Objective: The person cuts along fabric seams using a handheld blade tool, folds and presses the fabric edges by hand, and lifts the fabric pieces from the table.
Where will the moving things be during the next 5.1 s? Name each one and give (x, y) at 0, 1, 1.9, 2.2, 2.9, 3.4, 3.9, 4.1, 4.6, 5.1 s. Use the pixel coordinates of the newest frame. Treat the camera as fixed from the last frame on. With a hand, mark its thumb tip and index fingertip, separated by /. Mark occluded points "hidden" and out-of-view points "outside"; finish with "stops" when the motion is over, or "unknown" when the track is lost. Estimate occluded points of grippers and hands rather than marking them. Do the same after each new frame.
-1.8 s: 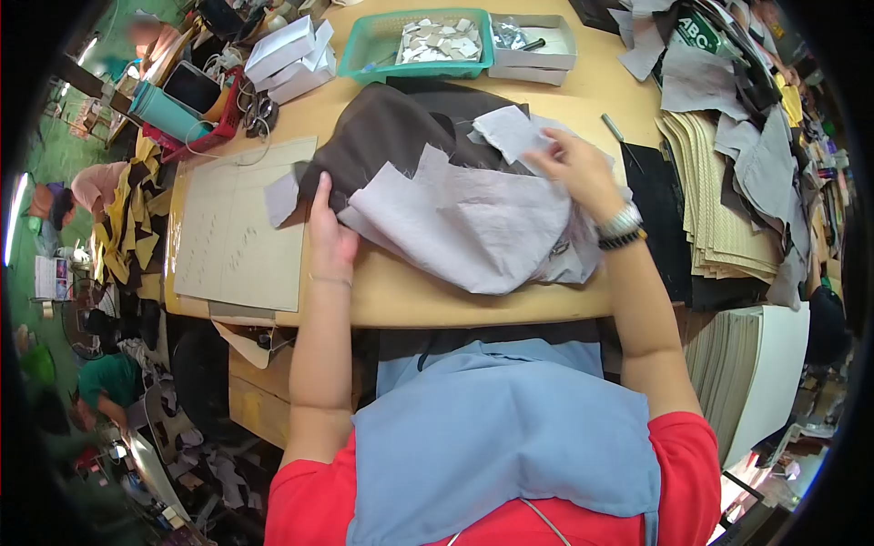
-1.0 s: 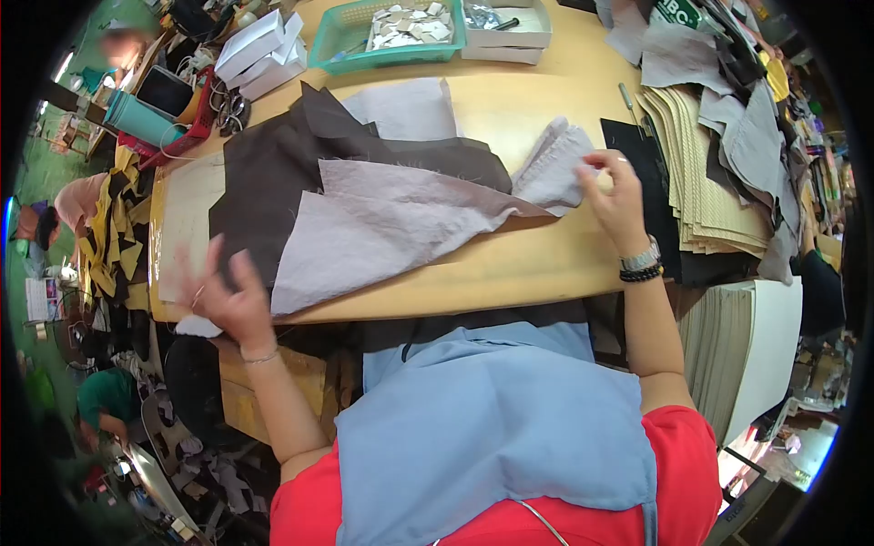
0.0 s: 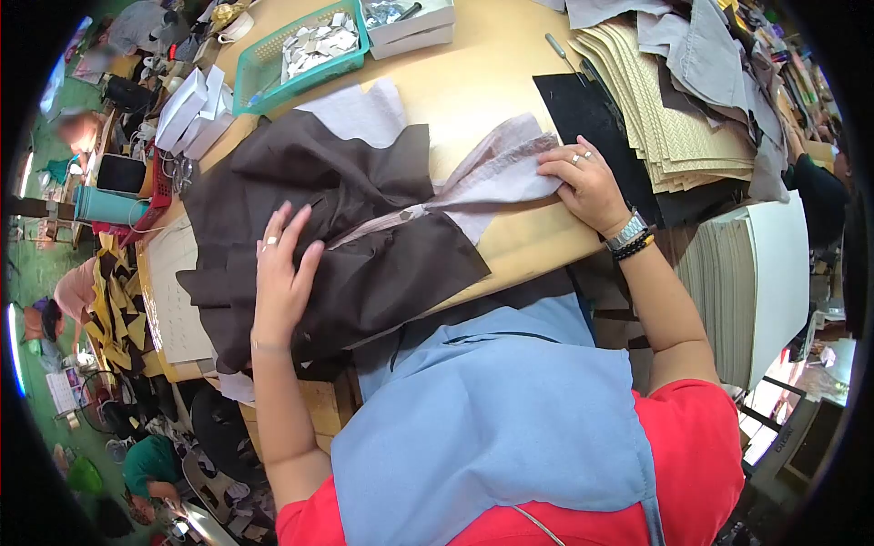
dark brown garment with light grey lining: (348, 225) (321, 247) (314, 218) (333, 205) (328, 185) (318, 187) (347, 192) (353, 194) (327, 213) (330, 217)
left hand: (325, 247)/(305, 214) (387, 271)/(372, 247) (454, 174)/(454, 160) (455, 134)/(447, 115) (432, 110)/(449, 125) (371, 88)/(436, 102) (469, 144)/(460, 123) (487, 157)/(492, 144) (437, 177)/(442, 167) (469, 180)/(470, 168)
right hand: (561, 181)/(546, 172) (471, 233)/(466, 215) (507, 159)/(500, 142) (515, 127)/(539, 87) (488, 120)/(498, 97) (458, 126)/(477, 93) (552, 169)/(579, 107) (524, 171)/(519, 160) (485, 205)/(488, 196) (487, 204)/(492, 193)

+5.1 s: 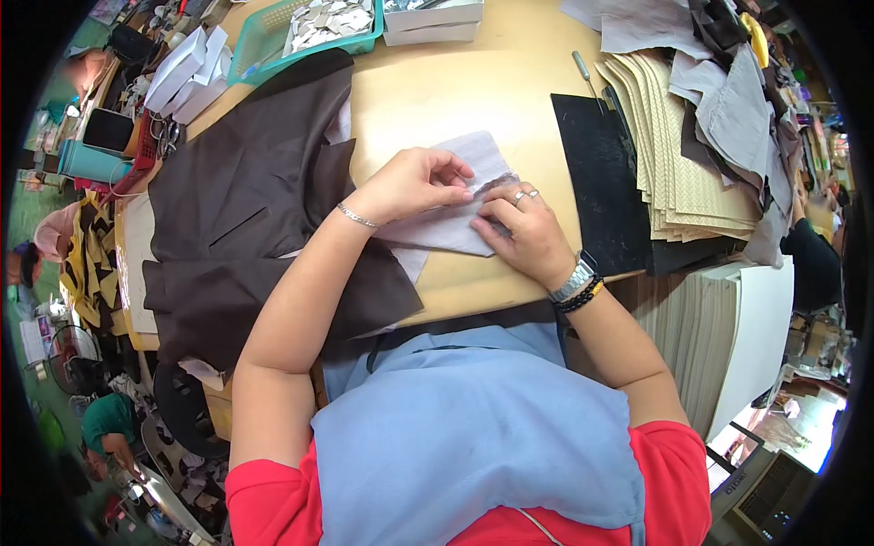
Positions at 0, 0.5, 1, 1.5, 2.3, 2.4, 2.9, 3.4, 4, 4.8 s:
grey-handled blade tool: (584, 72) (584, 72) (584, 72) (584, 72) (584, 72) (584, 72) (588, 74) (575, 94) (530, 158) (534, 142)
left hand: (464, 194)/(467, 181) (464, 190)/(466, 174) (462, 195)/(467, 187) (463, 207)/(477, 193) (484, 197)/(491, 178) (491, 186)/(489, 175) (483, 191)/(487, 182) (489, 192)/(489, 187) (488, 191)/(488, 186) (484, 194)/(497, 184)
right hand: (478, 223)/(486, 213) (479, 224)/(471, 195) (481, 219)/(481, 193) (493, 207)/(500, 183) (511, 186)/(510, 175) (513, 183)/(515, 174) (601, 88)/(598, 88) (548, 117)/(552, 114) (509, 172)/(518, 161) (517, 164)/(528, 155)

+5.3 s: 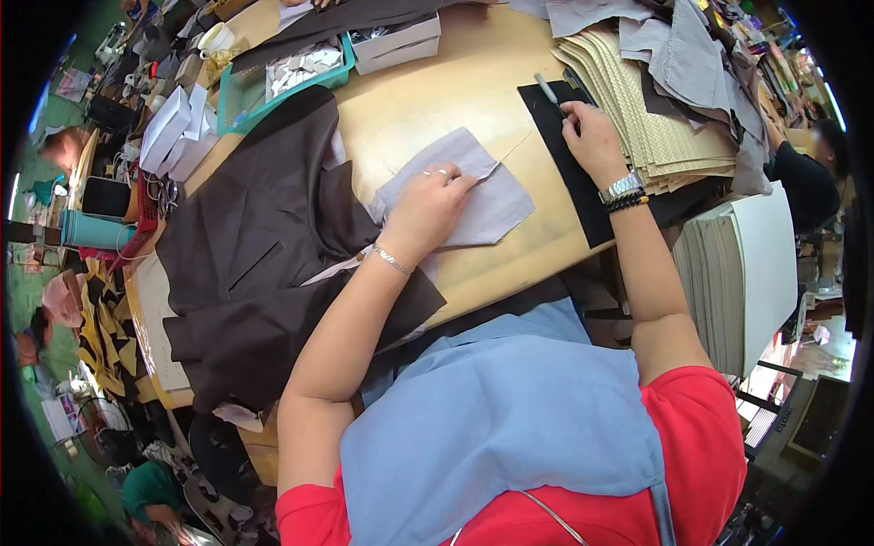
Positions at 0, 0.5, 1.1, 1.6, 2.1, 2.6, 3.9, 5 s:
dark brown garment with light grey lining: (317, 235) (318, 236) (316, 243) (309, 244) (309, 243) (306, 246) (305, 252) (302, 256)
left hand: (468, 194)/(475, 180) (452, 208)/(455, 199) (439, 216)/(438, 208) (430, 220)/(424, 203) (439, 209)/(424, 211) (425, 218)/(419, 217) (404, 241)/(407, 232) (400, 235)/(391, 226)
right hand: (565, 121)/(565, 107) (489, 199)/(478, 182) (484, 202)/(470, 184) (448, 209)/(449, 201) (456, 211)/(455, 205) (461, 219)/(443, 210) (458, 228)/(432, 217) (440, 239)/(418, 232)

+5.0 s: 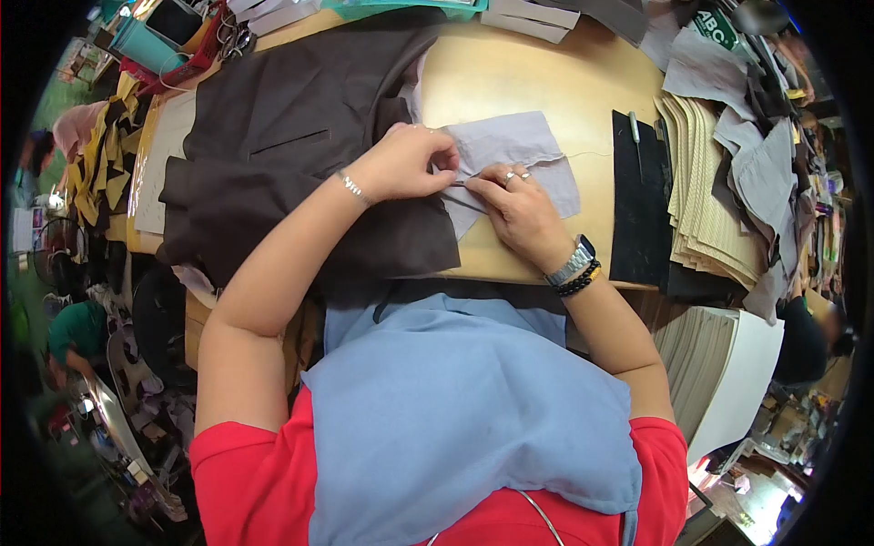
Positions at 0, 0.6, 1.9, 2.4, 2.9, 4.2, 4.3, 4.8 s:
dark brown garment with light grey lining: (348, 150) (354, 145) (368, 147) (372, 146) (361, 146) (355, 140) stops
left hand: (451, 178)/(447, 165) (445, 195)/(445, 177) (468, 200)/(478, 181) (450, 199)/(453, 183) (443, 203)/(438, 184) (451, 130)/(436, 124) stops
right hand: (488, 200)/(472, 183) (493, 195)/(481, 184) (511, 201)/(528, 166) (531, 195)/(554, 162) (465, 203)/(468, 176) (473, 179)/(470, 168) (476, 179)/(468, 168) (480, 187)/(458, 165)

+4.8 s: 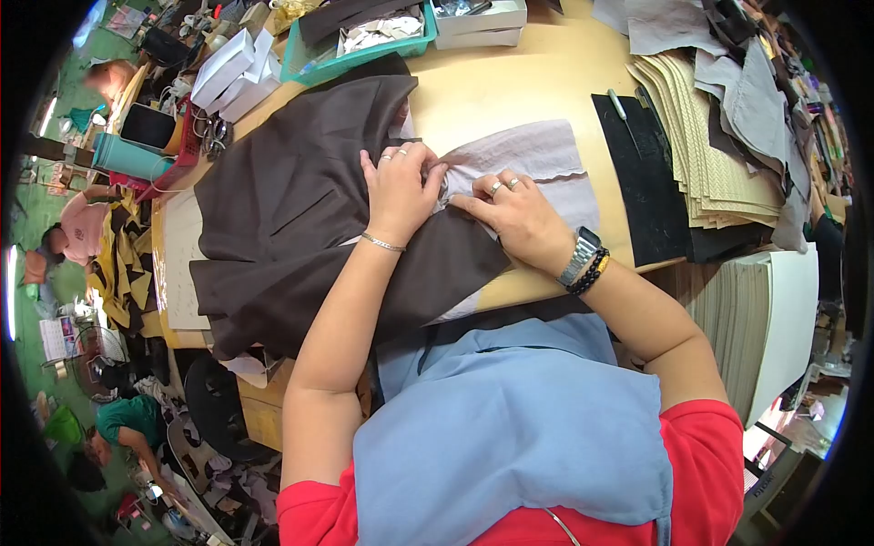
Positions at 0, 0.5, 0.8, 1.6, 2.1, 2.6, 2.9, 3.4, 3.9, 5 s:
dark brown garment with light grey lining: (355, 205) (358, 209) (357, 216) (380, 204) (391, 201) (368, 185) (355, 195) (385, 207) (395, 202) (337, 43)
left hand: (442, 166)/(426, 164) (442, 162)/(426, 160) (437, 161)/(427, 157) (499, 237)/(504, 196) (493, 252)/(489, 207) (505, 258)/(492, 204) (515, 252)/(502, 204) (500, 256)/(500, 213) (525, 234)/(520, 187) (205, 5)/outside
right hand: (486, 216)/(458, 201) (481, 215)/(457, 195) (509, 219)/(506, 193) (555, 220)/(567, 179) (563, 225)/(578, 184) (568, 225)/(583, 182) (516, 248)/(518, 207) (553, 238)/(557, 203) (538, 237)/(542, 198) (624, 206)/(628, 194)

